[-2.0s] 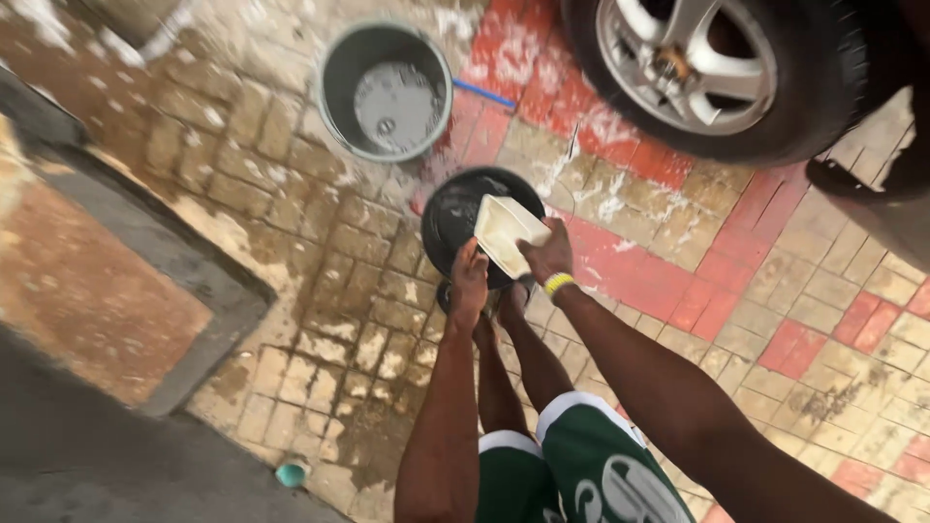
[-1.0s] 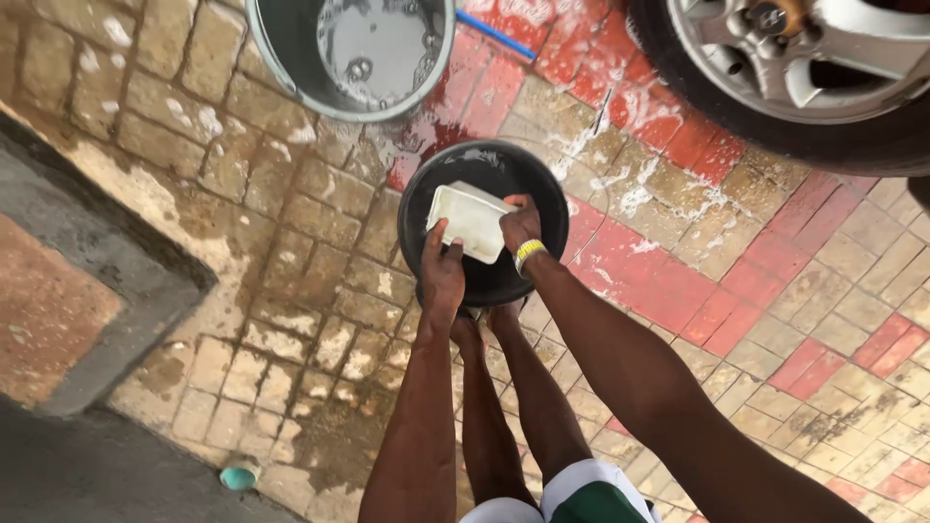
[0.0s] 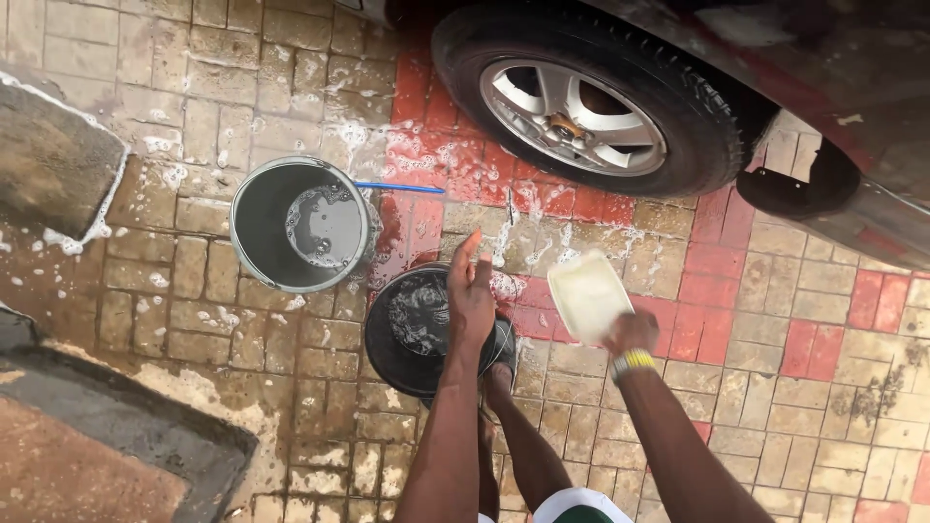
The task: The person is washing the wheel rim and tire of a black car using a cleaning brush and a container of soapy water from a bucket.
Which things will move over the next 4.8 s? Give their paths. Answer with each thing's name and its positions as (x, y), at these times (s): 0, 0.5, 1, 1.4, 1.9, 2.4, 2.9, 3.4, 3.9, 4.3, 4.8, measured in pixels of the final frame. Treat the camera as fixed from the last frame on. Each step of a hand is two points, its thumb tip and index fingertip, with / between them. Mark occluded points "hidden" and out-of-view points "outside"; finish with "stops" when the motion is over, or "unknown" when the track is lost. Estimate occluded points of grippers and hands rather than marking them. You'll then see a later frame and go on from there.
white rectangular plastic container: (590, 296) (577, 156) (591, 325) (593, 280) (633, 270) (580, 364) (661, 252) (620, 375) (665, 270) (635, 323) (523, 339)
left hand: (487, 256)/(479, 234) (510, 234)/(502, 209) (522, 295)/(518, 268) (548, 313)/(542, 283) (565, 308)/(563, 278) (578, 326)/(576, 301) (609, 319)/(607, 292) (613, 335)/(607, 310) (619, 331)/(612, 307) (598, 332)/(589, 306) (495, 345)/(488, 322)
right hand: (610, 306)/(610, 292) (598, 205)/(596, 195) (613, 365)/(612, 364) (577, 327)/(611, 301) (643, 321)/(637, 305) (600, 379)/(591, 373) (670, 284)/(672, 280) (643, 387)/(630, 385) (695, 268)/(677, 281) (663, 346)/(651, 345) (556, 363)/(556, 334)

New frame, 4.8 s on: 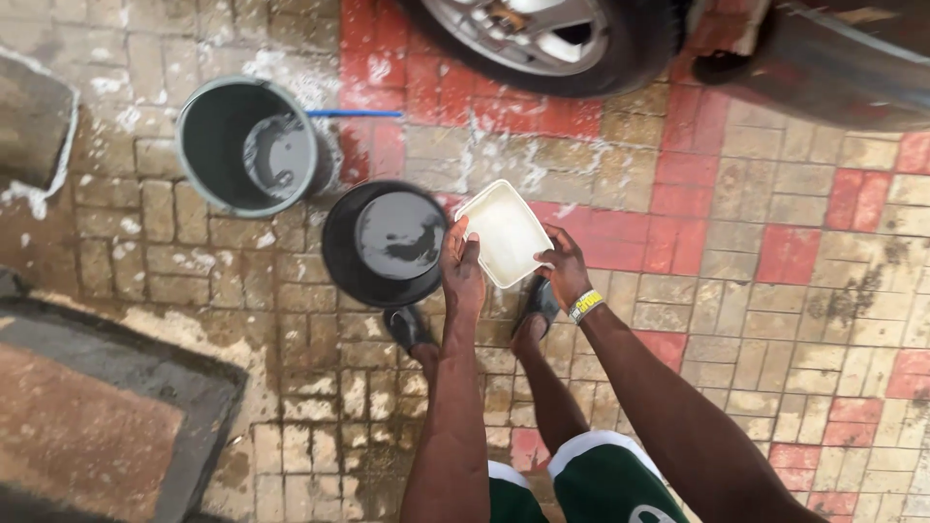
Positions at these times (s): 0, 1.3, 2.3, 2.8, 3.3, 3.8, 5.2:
white rectangular plastic container: (503, 232) (406, 243) (453, 256) (614, 169) (545, 210) (586, 185) (533, 225)
left hand: (474, 237)/(467, 219) (356, 238)/(356, 228) (413, 211)/(421, 195) (510, 151)/(514, 137) (506, 181)/(517, 169) (489, 166)/(499, 150) (499, 188)/(504, 173)
right hand: (538, 254)/(538, 229) (417, 243)/(425, 225) (473, 296)/(476, 270) (618, 202)/(615, 189) (544, 252)/(540, 239) (595, 212)/(582, 188) (544, 261)/(538, 245)

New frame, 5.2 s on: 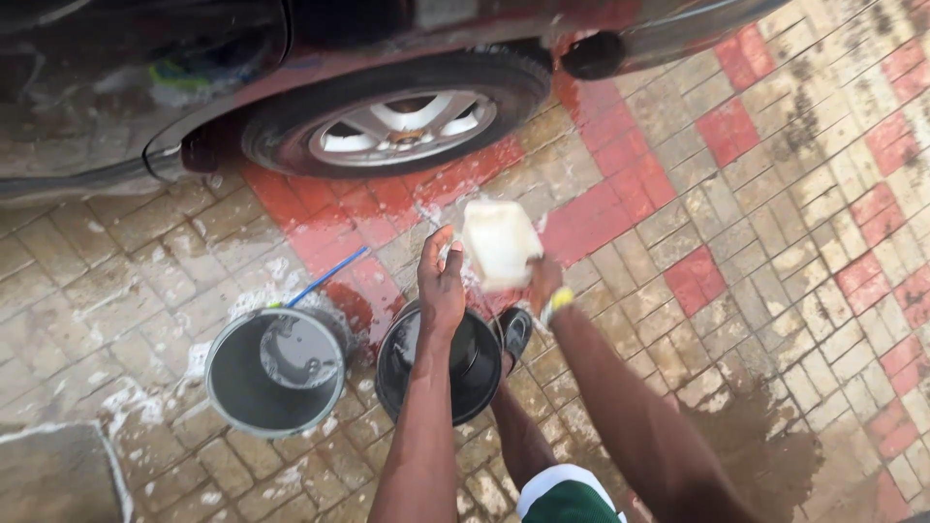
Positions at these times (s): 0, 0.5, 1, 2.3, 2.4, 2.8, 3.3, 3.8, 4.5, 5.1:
white rectangular plastic container: (501, 243) (441, 324) (422, 322) (448, 340) (451, 329) (455, 268) (505, 162) (499, 154) (527, 119) (494, 244)
left hand: (456, 246)/(450, 230) (404, 310)/(400, 300) (400, 333)/(399, 325) (402, 333)/(391, 316) (412, 326)/(401, 306) (426, 254)/(413, 230) (449, 187)/(441, 171) (448, 188)/(445, 174) (440, 202)/(438, 189) (406, 239)/(401, 224)
right hand: (533, 263)/(518, 254) (468, 319)/(467, 296) (441, 325)/(440, 307) (485, 343)/(479, 333) (490, 338)/(481, 324) (474, 299)/(477, 272) (529, 162)/(508, 154) (520, 187)/(507, 177) (550, 144)/(534, 139) (525, 257)/(518, 254)

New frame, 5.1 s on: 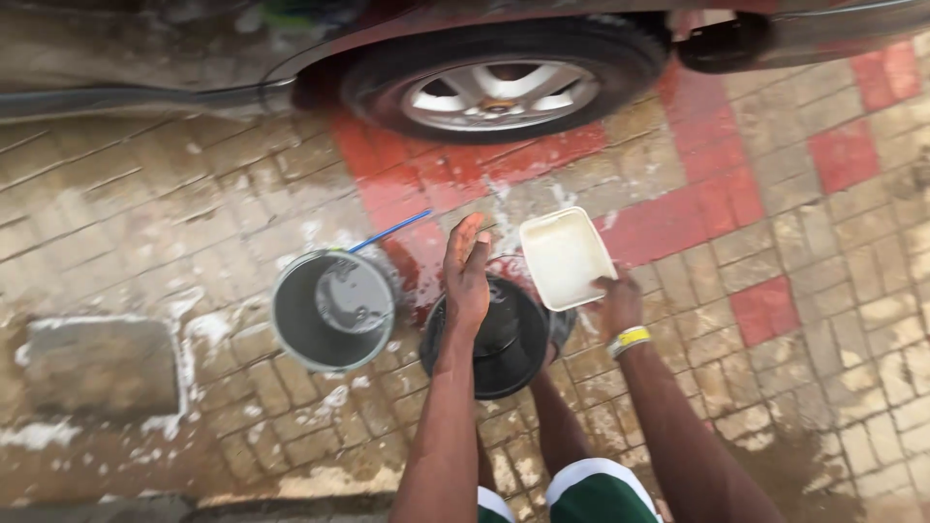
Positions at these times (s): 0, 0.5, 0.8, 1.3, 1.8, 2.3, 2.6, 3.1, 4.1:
white rectangular plastic container: (567, 257) (394, 144) (418, 221) (506, 313) (483, 336) (471, 337) (456, 335) (467, 332) (457, 340)
black plastic bucket: (487, 336) (487, 336) (487, 336) (487, 336) (487, 336) (487, 336) (487, 336) (445, 345) (450, 350)
left hand: (484, 236)/(479, 217) (377, 261)/(373, 240) (375, 275)/(375, 252) (435, 326)/(431, 309) (448, 355)/(445, 341) (435, 363)/(429, 352) (427, 379)/(418, 372) (440, 374)/(429, 373) (445, 381)/(442, 374)
right hand: (598, 280)/(590, 274) (437, 145)/(441, 130) (466, 232)/(462, 208) (535, 319)/(537, 306) (480, 338)/(511, 316) (466, 342)/(492, 318) (477, 321)/(478, 307) (507, 301)/(507, 286) (507, 302)/(500, 286)

